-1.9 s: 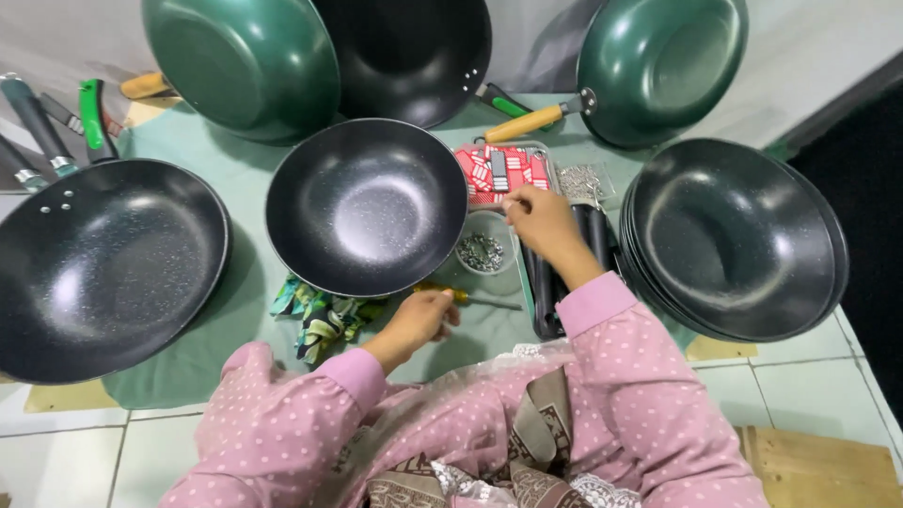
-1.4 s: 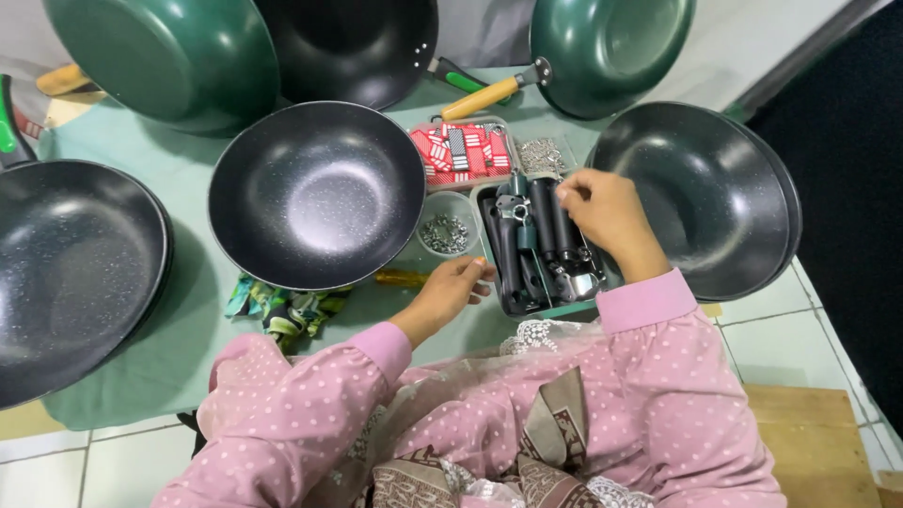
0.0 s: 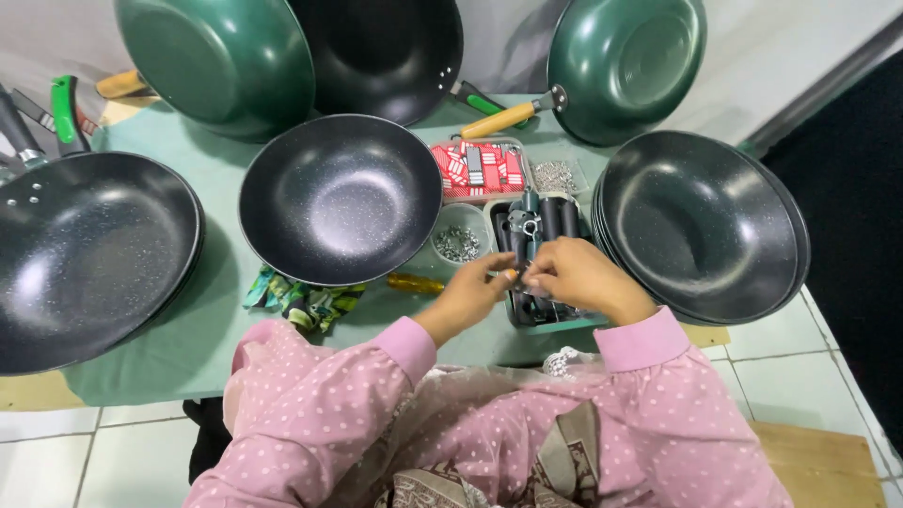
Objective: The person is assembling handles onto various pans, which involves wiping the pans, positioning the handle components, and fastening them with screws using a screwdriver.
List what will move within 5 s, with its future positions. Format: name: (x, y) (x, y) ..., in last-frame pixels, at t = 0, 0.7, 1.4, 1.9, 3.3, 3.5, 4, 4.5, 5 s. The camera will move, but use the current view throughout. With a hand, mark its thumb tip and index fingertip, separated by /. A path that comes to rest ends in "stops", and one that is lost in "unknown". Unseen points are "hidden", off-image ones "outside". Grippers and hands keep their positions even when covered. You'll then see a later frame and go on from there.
green wok without handle, black speckled inside: (341, 200) (341, 200) (346, 203) (346, 203) (321, 169) (336, 172) (337, 191) (340, 193) (333, 191)
small green metal handle bracket: (519, 278) (404, 224) (445, 196) (446, 197) (459, 157) (471, 148) (436, 163) (378, 226) (377, 235)
left hand: (513, 274)/(516, 255) (380, 219)/(388, 209) (418, 233)/(410, 232) (425, 232)/(425, 238) (305, 181)/(319, 181) (321, 193)/(342, 199) (331, 225)/(362, 231) (375, 226)/(382, 239) (367, 222)/(371, 230)
right hand: (530, 283)/(534, 286) (451, 191)/(437, 192) (452, 204)/(447, 212) (451, 205)/(448, 208) (468, 172)/(458, 175) (481, 167)/(471, 170) (449, 177)/(449, 167) (381, 246)/(376, 246) (389, 249)/(390, 223)

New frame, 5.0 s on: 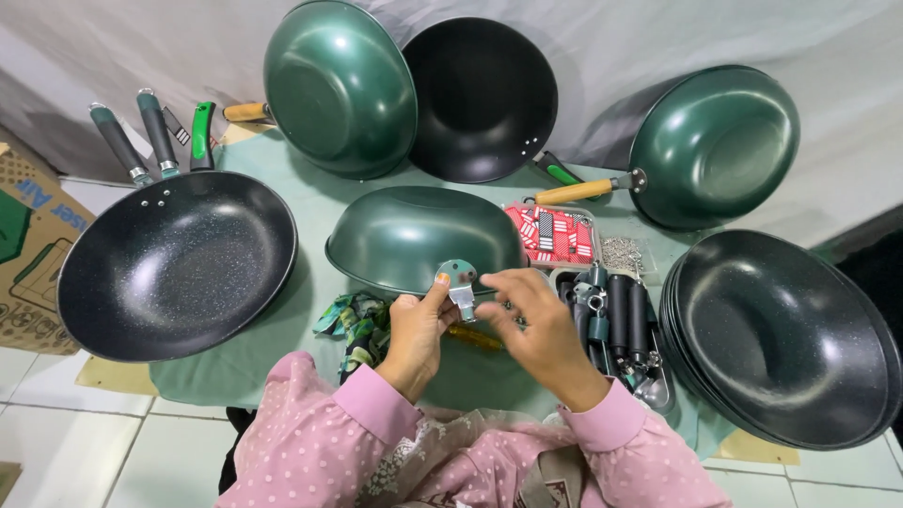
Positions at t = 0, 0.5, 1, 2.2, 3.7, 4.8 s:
small green metal handle bracket: (459, 286) (462, 286) (464, 282) (471, 274) (472, 297) (485, 283)
left hand: (453, 274)/(452, 280) (454, 276)/(453, 284) (457, 270)/(460, 280) (449, 281)/(446, 288) (462, 295)/(456, 309) (456, 291)/(451, 305)
right hand: (478, 307)/(482, 283) (463, 329)/(463, 294) (469, 314)/(468, 298) (474, 305)/(475, 287) (474, 333)/(476, 314) (488, 318)/(490, 304)

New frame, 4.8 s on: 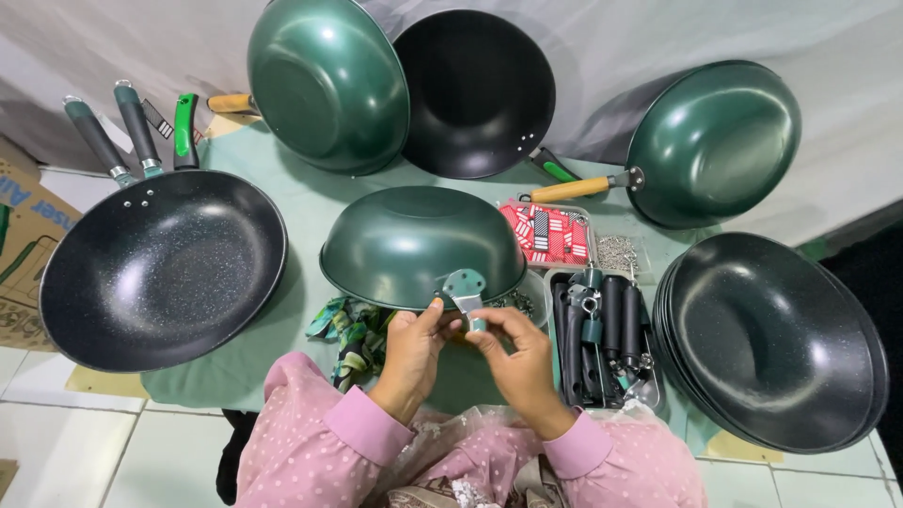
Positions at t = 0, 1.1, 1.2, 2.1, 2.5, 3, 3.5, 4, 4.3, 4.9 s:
small green metal handle bracket: (467, 296) (449, 304) (450, 304) (448, 305) (448, 304) (480, 283) (451, 302) (465, 290) (466, 287) (448, 302)
right hand: (470, 331)/(472, 317) (451, 341)/(454, 327) (452, 339)/(454, 324) (451, 343)/(453, 325) (449, 342)/(452, 326) (486, 315)/(488, 299) (453, 338)/(456, 321) (468, 322)/(470, 307) (471, 322)/(475, 306) (448, 340)/(452, 324)

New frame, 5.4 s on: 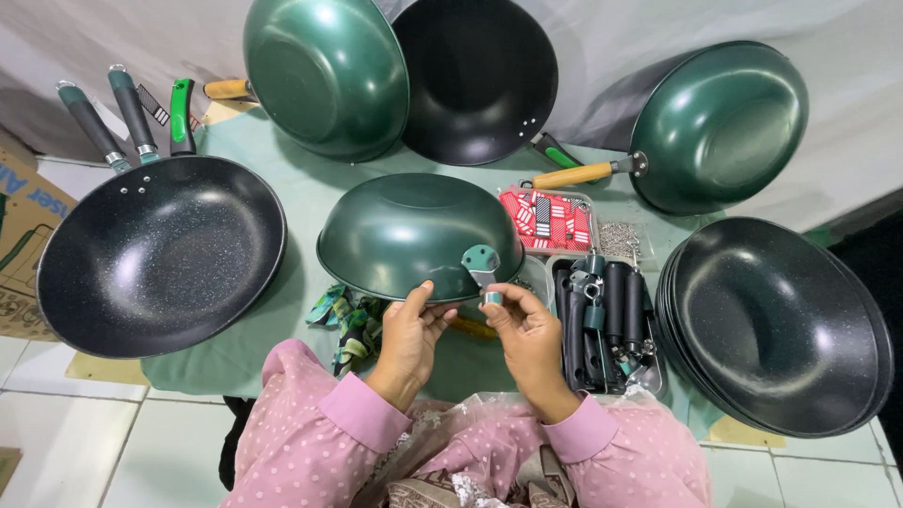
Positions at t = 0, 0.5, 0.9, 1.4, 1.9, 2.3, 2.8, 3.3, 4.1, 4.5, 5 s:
small green metal handle bracket: (483, 271) (452, 292) (453, 293) (468, 279) (453, 290) (452, 283) (453, 273) (449, 274) (450, 272) (448, 271) (470, 253)
left hand: (433, 281)/(437, 291) (450, 288)/(445, 289) (448, 291)/(443, 293) (449, 284)/(446, 287) (451, 282)/(446, 283) (452, 276)/(444, 282) (452, 265)/(443, 267) (449, 265)/(440, 271) (453, 265)/(446, 265) (450, 262)/(445, 265) (432, 251)/(441, 262)
right hand: (486, 303)/(490, 288) (453, 329)/(456, 311) (453, 329)/(457, 311) (474, 313)/(476, 296) (455, 331)/(457, 311) (476, 323)/(478, 295) (464, 307)/(467, 277) (462, 320)/(461, 291) (451, 314)/(449, 292) (450, 310)/(450, 296) (474, 279)/(480, 267)

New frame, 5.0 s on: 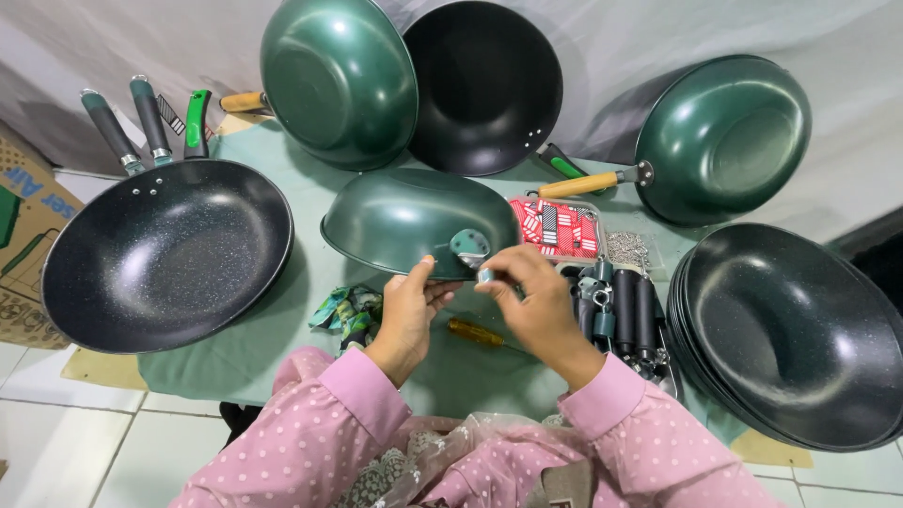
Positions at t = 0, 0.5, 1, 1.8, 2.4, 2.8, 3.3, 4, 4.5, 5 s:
small green metal handle bracket: (473, 254) (461, 260) (460, 267) (461, 262) (456, 267) (456, 270) (455, 271) (452, 274) stops
left hand: (435, 255)/(443, 268) (449, 256)/(455, 269) (457, 263)/(455, 273) (440, 264)/(450, 275) (449, 259)/(453, 274) (450, 263)/(451, 276) (450, 263)/(451, 277) (448, 267)/(451, 276) (442, 271)/(441, 280) (438, 272)/(438, 283)
right hand: (477, 280)/(482, 269) (465, 290)/(467, 278) (463, 300)/(465, 288) (465, 295)/(466, 280) (459, 299)/(461, 288) (459, 303)/(459, 291) (460, 303)/(458, 293) (450, 316)/(455, 288) (473, 285)/(470, 272) (465, 281)/(458, 270)

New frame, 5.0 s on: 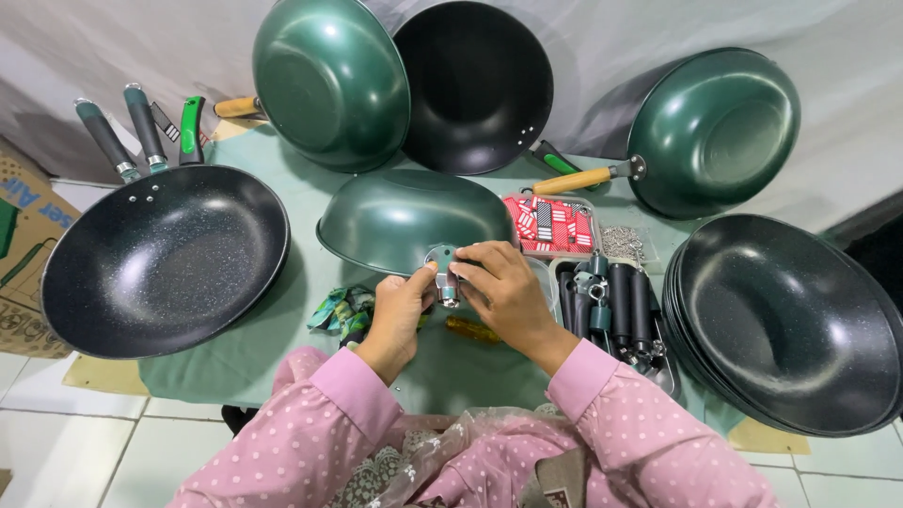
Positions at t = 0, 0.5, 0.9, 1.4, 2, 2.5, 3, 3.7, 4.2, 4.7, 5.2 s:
green wok without handle, black speckled inside: (416, 223) (413, 226) (418, 230) (419, 228) (427, 225) (425, 216) (421, 202) (422, 213) stops
small green metal handle bracket: (443, 271) (439, 274) (441, 272) (446, 275) (458, 269) (459, 262) (457, 254) (451, 264) (446, 273) stops
left hand: (435, 270)/(435, 281) (436, 271)/(435, 280) (435, 294)/(438, 307) (425, 280)/(444, 270) (451, 256)/(448, 262) (457, 253)/(451, 256) (448, 239)/(452, 241) (444, 266)/(444, 262) (448, 265)/(445, 271) (440, 265)/(436, 279) (445, 258)/(440, 269)
right hand: (461, 278)/(454, 267) (450, 271)/(447, 269) (460, 270)/(451, 266) (460, 272)/(453, 266) (469, 269)/(468, 269) (465, 265)/(466, 260) (464, 260)/(463, 250) (465, 265)/(464, 258) (495, 262)/(474, 251) (532, 242)/(522, 236) (535, 245)/(532, 239)

